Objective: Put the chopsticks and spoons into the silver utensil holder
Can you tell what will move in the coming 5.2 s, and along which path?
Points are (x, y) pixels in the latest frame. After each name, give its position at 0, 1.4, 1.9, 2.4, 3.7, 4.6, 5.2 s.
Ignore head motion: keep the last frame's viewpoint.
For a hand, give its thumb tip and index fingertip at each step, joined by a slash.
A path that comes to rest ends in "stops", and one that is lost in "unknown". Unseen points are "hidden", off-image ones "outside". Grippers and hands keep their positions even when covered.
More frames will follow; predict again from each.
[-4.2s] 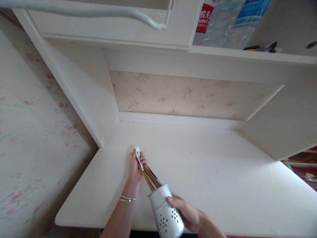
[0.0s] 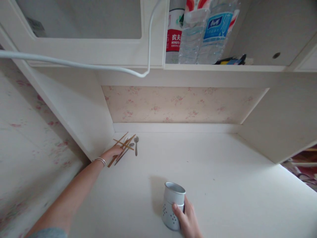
silver perforated utensil holder: (173, 206) (168, 182) (157, 153) (151, 136) stops
left hand: (125, 150)/(124, 153) (121, 158)/(121, 152) (121, 210)/(121, 200) (121, 208)/(123, 204) (161, 194)/(158, 198) stops
right hand: (174, 203)/(172, 199) (168, 182)/(169, 174) unknown

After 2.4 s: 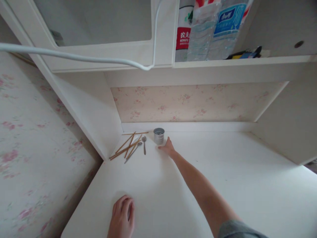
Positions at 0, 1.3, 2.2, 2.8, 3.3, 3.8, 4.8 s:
wooden chopstick: (135, 134) (135, 134) (135, 134) (135, 134) (135, 134) (135, 134) (140, 142)
large metal spoon: (144, 144) (144, 144) (144, 144) (144, 144) (144, 144) (144, 144) (144, 152)
left hand: (133, 205)/(134, 201) (172, 193)/(169, 197) (170, 191)/(169, 196) (170, 191)/(169, 197) (165, 179)/(163, 183) (148, 143)/(142, 135) (148, 147)/(144, 142)

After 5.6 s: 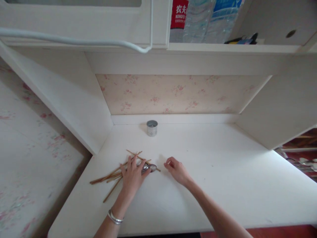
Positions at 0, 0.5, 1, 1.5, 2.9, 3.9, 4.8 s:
silver perforated utensil holder: (152, 128) (151, 127) (158, 136) (169, 159) stops
wooden chopstick: (115, 187) (118, 183) (118, 182) (120, 181) (130, 163) (172, 144) (169, 142)
wooden chopstick: (144, 161) (143, 166) (151, 164) stops
large metal spoon: (146, 170) (143, 180) (143, 181) (140, 180) stops
left hand: (148, 169)/(146, 160) (147, 172)/(145, 165) (145, 173)/(147, 171) (156, 198)/(159, 199) (131, 161)/(132, 161) (169, 140)/(170, 141) (165, 145)/(165, 143)
right hand: (166, 163)/(166, 165) (150, 134)/(152, 128) (163, 138)/(162, 137) (175, 165)/(173, 162) (184, 175)/(182, 171) stops

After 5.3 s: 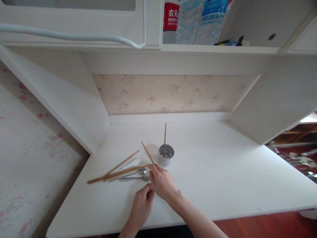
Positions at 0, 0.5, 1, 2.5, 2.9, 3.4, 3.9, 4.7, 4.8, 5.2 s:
wooden chopstick: (151, 159) (147, 156) (150, 137) (166, 139) (165, 139) (166, 140) stops
wooden chopstick: (119, 165) (119, 165) (119, 165) (119, 165) (119, 165) (119, 165) (119, 165) (119, 165) (121, 163) (126, 142)
left hand: (154, 187)/(157, 191) (154, 191)/(158, 193) (156, 193)/(160, 194) (158, 195)/(161, 196) (158, 195)/(162, 196) (158, 195)/(161, 197) (158, 195)/(162, 197) (123, 161)/(124, 162) (123, 161)/(123, 162) (132, 140)/(133, 140)
right hand: (152, 171)/(149, 170) (146, 155)/(144, 154) (151, 137)/(148, 134) (167, 141)/(165, 142) (167, 141)/(165, 143) (167, 142)/(164, 143) (170, 144)/(166, 145) (180, 165)/(177, 165) (182, 167)/(178, 167) (181, 167)/(177, 168)

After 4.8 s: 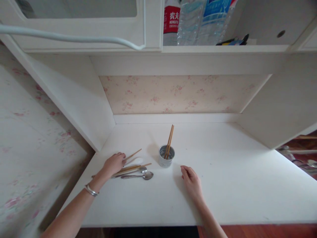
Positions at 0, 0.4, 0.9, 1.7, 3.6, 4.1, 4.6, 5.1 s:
wooden chopstick: (123, 161) (128, 141) (166, 131) (168, 141) (165, 141) stops
wooden chopstick: (117, 171) (117, 171) (117, 171) (117, 171) (115, 171) (146, 174) (179, 133) (168, 141)
left hand: (125, 160)/(125, 160) (134, 139)/(135, 139) (166, 132)/(167, 132) (168, 144)/(169, 145) unknown
right hand: (183, 168)/(179, 169) (182, 168)/(178, 169) (183, 168)/(178, 169) (182, 167)/(178, 168) (112, 178)/(113, 173) (145, 171)/(139, 169) (179, 133)/(178, 134) (169, 142)/(167, 144)

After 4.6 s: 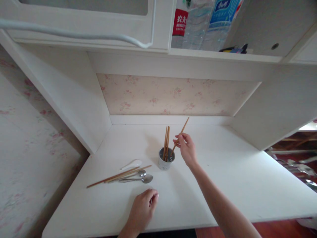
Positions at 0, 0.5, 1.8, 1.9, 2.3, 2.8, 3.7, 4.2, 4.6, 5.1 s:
wooden chopstick: (180, 135) (168, 143) stops
wooden chopstick: (114, 177) (114, 177) (114, 177) (114, 177) (117, 175) (117, 176) (159, 128) (165, 141) (166, 142) (167, 143)
left hand: (157, 195)/(160, 198) (157, 194)/(160, 198) (139, 181)/(141, 180) (130, 175)/(131, 177) (123, 173)/(124, 176) (125, 171)/(125, 175) (162, 123)/(160, 124) (168, 138)/(166, 139) (168, 141)/(167, 141) (166, 142)/(165, 139)
right hand: (181, 135)/(179, 136) (170, 144)/(167, 145) (181, 152)/(177, 152) (183, 158)/(178, 158) (184, 163)/(180, 165) stops

